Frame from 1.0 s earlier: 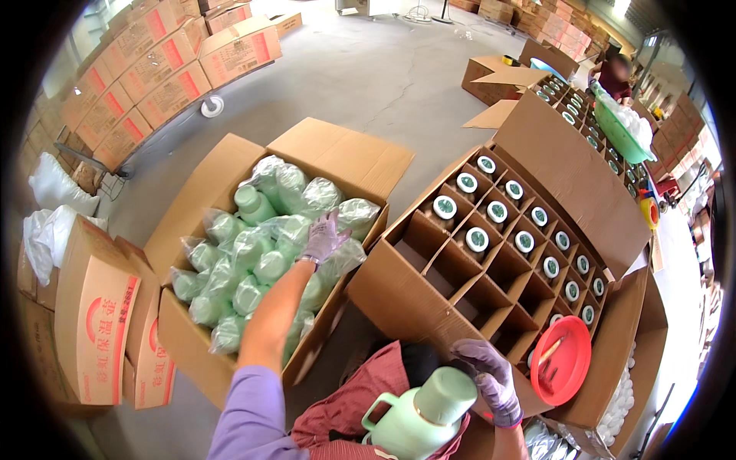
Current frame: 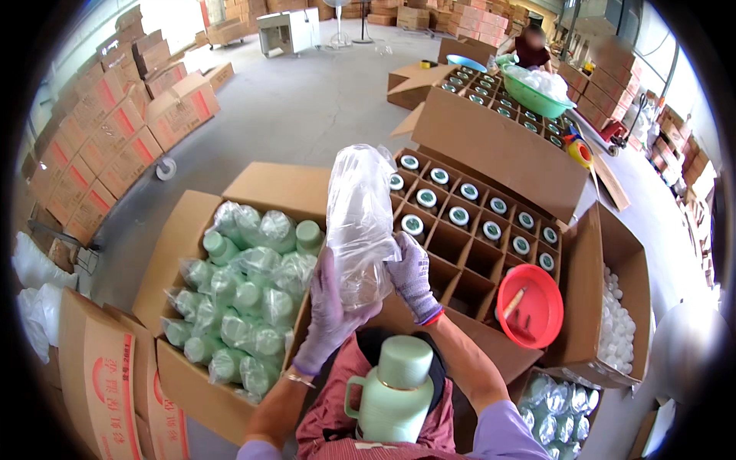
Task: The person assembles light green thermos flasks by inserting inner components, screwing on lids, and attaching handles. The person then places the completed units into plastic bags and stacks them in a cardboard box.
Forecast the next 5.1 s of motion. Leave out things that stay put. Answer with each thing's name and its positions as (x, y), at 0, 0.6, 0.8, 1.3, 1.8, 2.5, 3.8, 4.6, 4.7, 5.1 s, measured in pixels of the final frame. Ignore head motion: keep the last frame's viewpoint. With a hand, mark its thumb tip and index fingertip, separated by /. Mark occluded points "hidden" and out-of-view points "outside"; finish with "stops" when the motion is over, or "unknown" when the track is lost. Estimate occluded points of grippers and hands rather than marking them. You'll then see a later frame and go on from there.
light green thermos flask: (397, 393) (396, 405) (374, 410) (387, 401) (309, 383) (238, 243) (236, 217) hidden hidden hidden
clear plastic bag: (361, 224) (422, 347) (407, 382) (403, 387) (301, 380) (238, 235) (235, 213) hidden hidden hidden
light green thermos flask: (222, 251) (222, 251) (222, 251) (222, 251) (222, 251) (222, 251) (206, 206) (399, 408) stops
light green cup lid: (214, 243) (214, 243) (214, 243) (214, 243) (214, 243) (214, 243) (196, 173) (407, 365) (421, 364) (550, 301)
left hand: (350, 280)/(324, 246) (351, 389)/(360, 375) (328, 426)/(331, 413) (326, 429)/(336, 415) (292, 410)/(299, 395) (226, 262)/(224, 257) (184, 216)/(182, 205) (371, 357)/(393, 320) (385, 365)/(390, 325) (402, 371)/(395, 347)
right hand: (387, 250)/(396, 248) (426, 420)/(432, 416) (413, 452)/(414, 442) (416, 458)/(415, 447) (369, 396)/(363, 393) (330, 271)/(322, 256) (318, 263)/(311, 236) (398, 381)/(404, 348) (412, 376)/(418, 338) (528, 300)/(549, 298)

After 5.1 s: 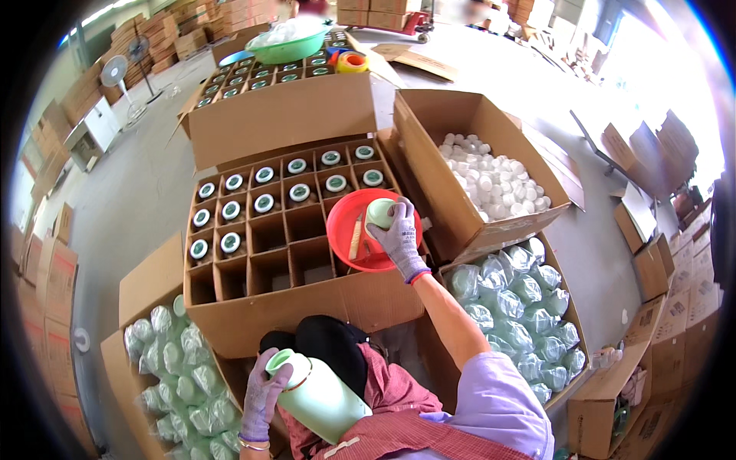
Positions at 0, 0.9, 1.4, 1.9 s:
light green thermos flask: (319, 398) (313, 394) (228, 353) (229, 362)
wooden-handled knife: (355, 237) (355, 237) (353, 247) (304, 353)
left hand: (289, 370)/(277, 353) (293, 392)/(281, 360) (263, 377)/(220, 342) (275, 377)/(241, 349)
right hand: (366, 227)/(386, 210) (441, 204)/(441, 189) (350, 230)/(359, 217) (315, 354)/(312, 345)

